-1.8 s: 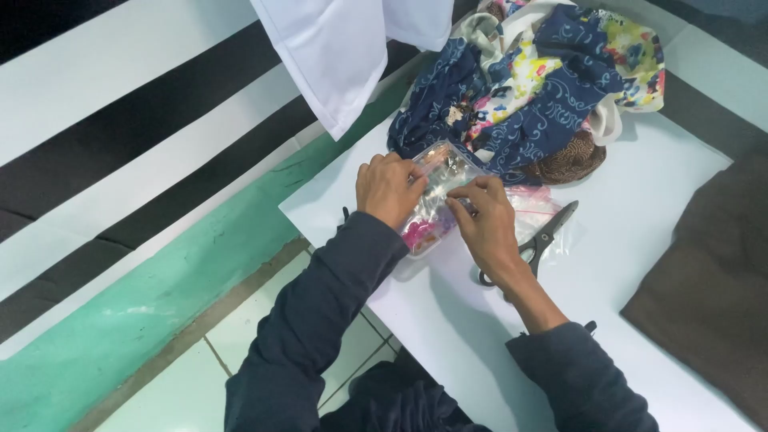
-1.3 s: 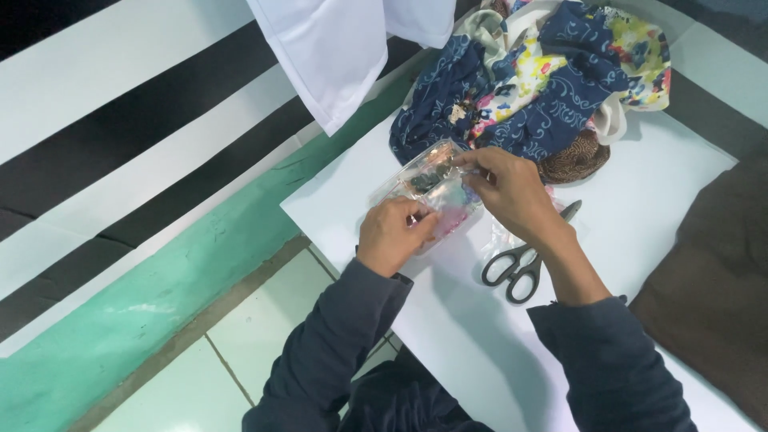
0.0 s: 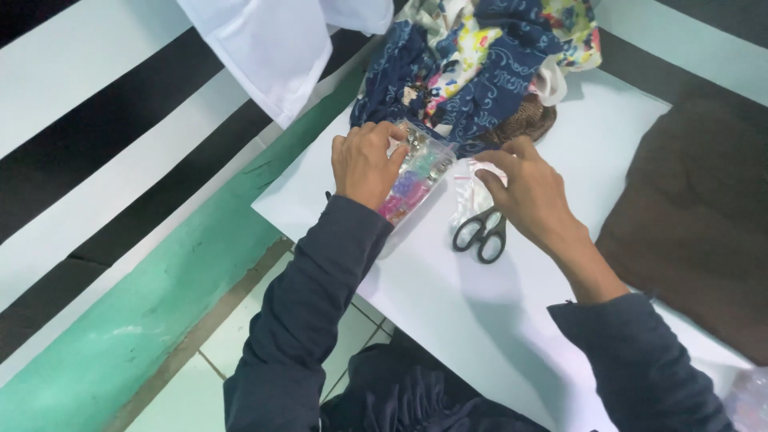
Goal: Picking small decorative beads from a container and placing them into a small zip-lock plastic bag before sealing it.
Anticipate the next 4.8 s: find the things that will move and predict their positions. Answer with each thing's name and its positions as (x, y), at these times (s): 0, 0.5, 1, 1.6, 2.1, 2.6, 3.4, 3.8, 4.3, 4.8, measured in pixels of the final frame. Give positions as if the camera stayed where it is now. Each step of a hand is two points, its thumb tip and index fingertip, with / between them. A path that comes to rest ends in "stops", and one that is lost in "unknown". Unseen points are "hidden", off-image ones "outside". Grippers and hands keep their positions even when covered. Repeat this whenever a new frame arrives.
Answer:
small clear zip-lock bag of beads: (394, 166) (375, 187) stops
left hand: (402, 150)/(399, 142) (662, 241)/(665, 230) outside outside outside outside outside outside outside outside
right hand: (483, 169)/(480, 161) (744, 270)/(741, 254) outside outside outside outside outside outside outside outside

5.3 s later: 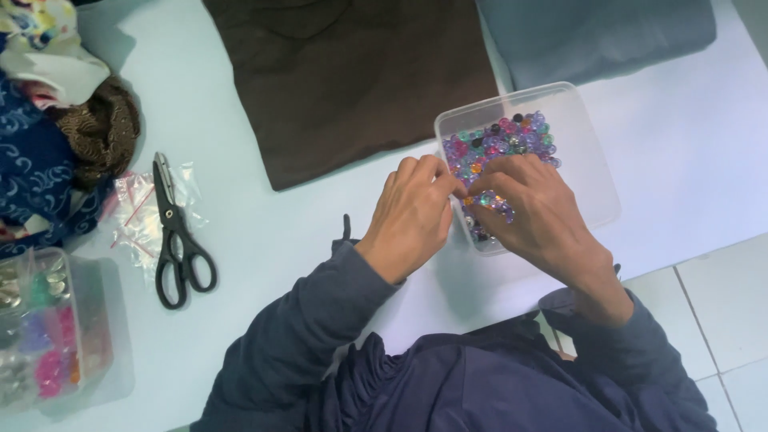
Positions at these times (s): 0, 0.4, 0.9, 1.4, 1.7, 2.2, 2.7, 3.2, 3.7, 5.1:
orange bead: (469, 200) (369, 244) hidden hidden hidden hidden (351, 230) stops
orange bead: hidden hidden hidden hidden hidden (447, 185) (362, 240) (362, 231) (362, 220) (362, 220)
left hand: (441, 201)/(456, 197) (346, 256)/(360, 242) (361, 223)/(370, 212) (473, 181)/(466, 178) (468, 191)/(461, 175) (415, 186)/(438, 182) (353, 252)/(348, 231) (385, 211)/(385, 191) (484, 200)/(485, 196) (346, 234)/(352, 211)
right hand: (477, 210)/(475, 193) (382, 248)/(377, 238) (410, 230)/(406, 220) (499, 172)/(491, 167) (494, 175)/(490, 174) (455, 192)/(454, 173) (372, 240)/(369, 231) (413, 223)/(407, 210) (514, 200)/(509, 193) (368, 233)/(370, 228)

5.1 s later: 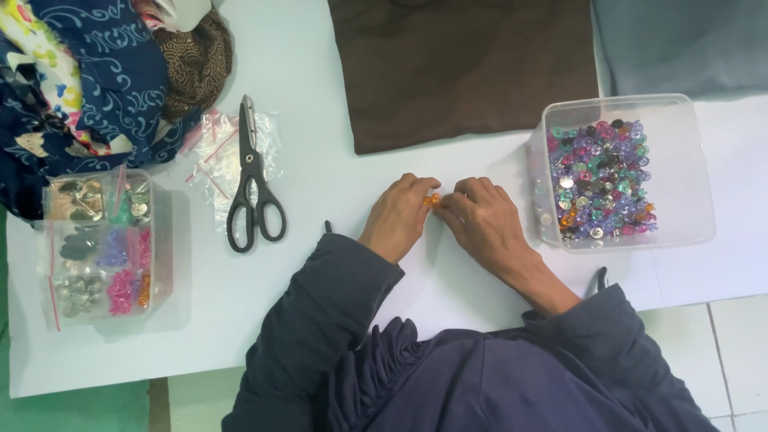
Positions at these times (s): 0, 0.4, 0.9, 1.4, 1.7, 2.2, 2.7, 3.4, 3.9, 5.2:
orange bead: hidden hidden hidden hidden (517, 199) (442, 200) (443, 199) (445, 197) hidden hidden
orange bead: hidden hidden hidden hidden hidden hidden hidden hidden (541, 196) (448, 201)
left hand: (423, 207)/(433, 184) (477, 184)/(490, 167) (561, 216)/(567, 215) (564, 188)/(571, 191) (504, 192)/(526, 187) (432, 210)/(437, 178) (529, 189)/(540, 173) (564, 207)/(565, 205) (533, 189)/(544, 181) (444, 208)/(447, 186)
right hand: (445, 209)/(448, 205) (496, 212)/(500, 202) (583, 225)/(583, 218) (587, 202)/(596, 191) (525, 206)/(528, 191) (453, 204)/(452, 194) (565, 190)/(566, 177) (589, 217)/(590, 213) (551, 203)/(548, 185) (484, 195)/(467, 177)

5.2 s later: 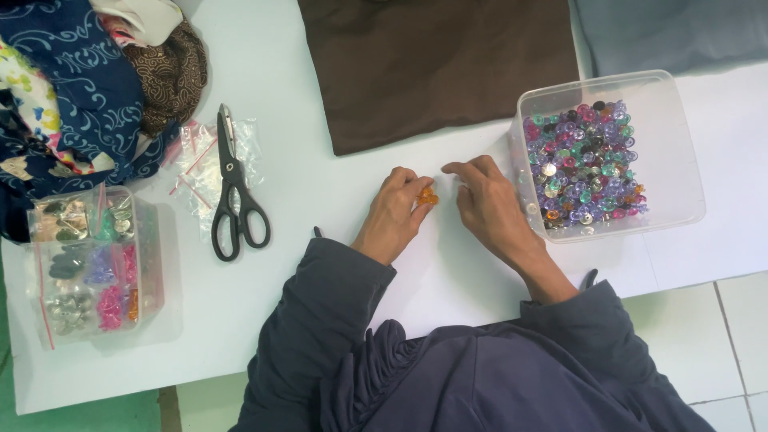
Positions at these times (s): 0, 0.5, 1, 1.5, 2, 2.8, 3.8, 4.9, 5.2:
orange bead: hidden hidden hidden (575, 170) (436, 187) hidden hidden hidden hidden
orange bead: hidden hidden hidden hidden hidden hidden (618, 147) (445, 200) hidden
left hand: (427, 205)/(428, 183) (450, 198)/(447, 170) (546, 208)/(550, 208) (553, 172)/(557, 174) (415, 208)/(418, 185) (596, 192)/(618, 173) (579, 146)/(608, 140) (435, 212)/(433, 181) (473, 183)/(480, 162)
right hand: (467, 189)/(448, 172) (509, 193)/(499, 177) (570, 208)/(572, 210) (578, 178)/(583, 161) (444, 193)/(441, 181) (661, 181)/(667, 160) (615, 151)/(639, 145) (450, 194)/(447, 182) (500, 226)/(495, 213)

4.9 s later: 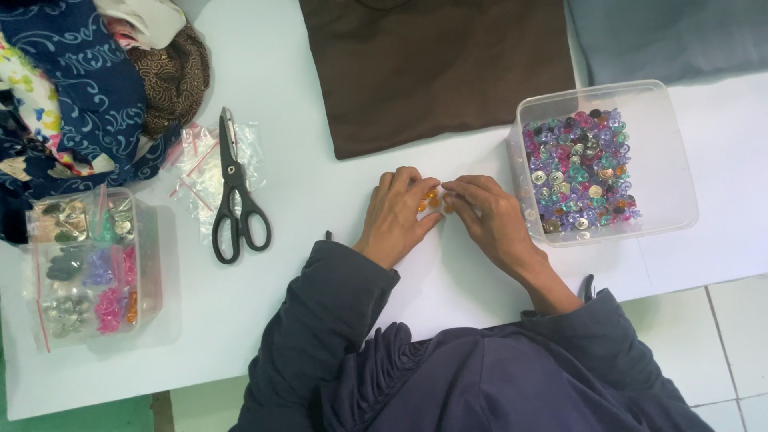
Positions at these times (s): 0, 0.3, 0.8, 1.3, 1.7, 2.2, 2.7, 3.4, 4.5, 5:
orange bead: hidden hidden hidden (631, 158) (482, 217) (448, 206) hidden hidden hidden hidden
left hand: (436, 217)/(434, 186) (475, 188)/(481, 168) (597, 185)/(601, 175) (606, 168)/(604, 162) (443, 194)/(463, 183) (430, 216)/(432, 189) (503, 182)/(517, 158) (590, 196)/(589, 209) (422, 222)/(418, 182) (435, 217)/(433, 188)
right hand: (451, 199)/(448, 187) (501, 230)/(497, 218) (646, 165)/(635, 166) (630, 160)/(645, 156) (486, 224)/(490, 209) (458, 210)/(458, 201) (517, 233)/(519, 219) (645, 194)/(650, 219) (465, 202)/(460, 191) (452, 207)/(451, 191)

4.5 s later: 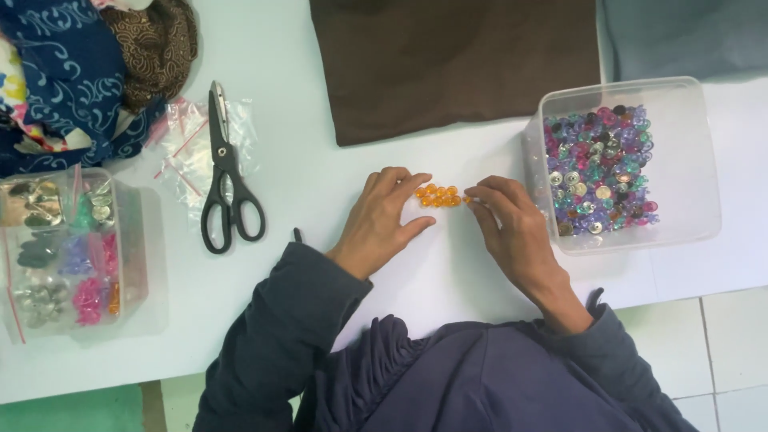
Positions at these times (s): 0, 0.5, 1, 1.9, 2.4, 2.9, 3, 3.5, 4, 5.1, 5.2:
left hand: (429, 221)/(427, 178) (441, 215)/(442, 184) (440, 214)/(439, 183) (436, 221)/(437, 182) (443, 233)/(436, 167) (631, 215)/(650, 182) (615, 206)/(618, 207) (591, 211)/(591, 198) (611, 198)/(608, 183) (399, 220)/(408, 199) (398, 221)/(407, 198)
right hand: (476, 201)/(471, 190) (461, 206)/(461, 189) (452, 208)/(451, 196) (437, 203)/(441, 188) (441, 212)/(442, 193) (651, 192)/(658, 185) (655, 200)/(645, 196) (624, 212)/(634, 212) (639, 208)/(633, 204) (427, 209)/(426, 198) (424, 207)/(423, 198)

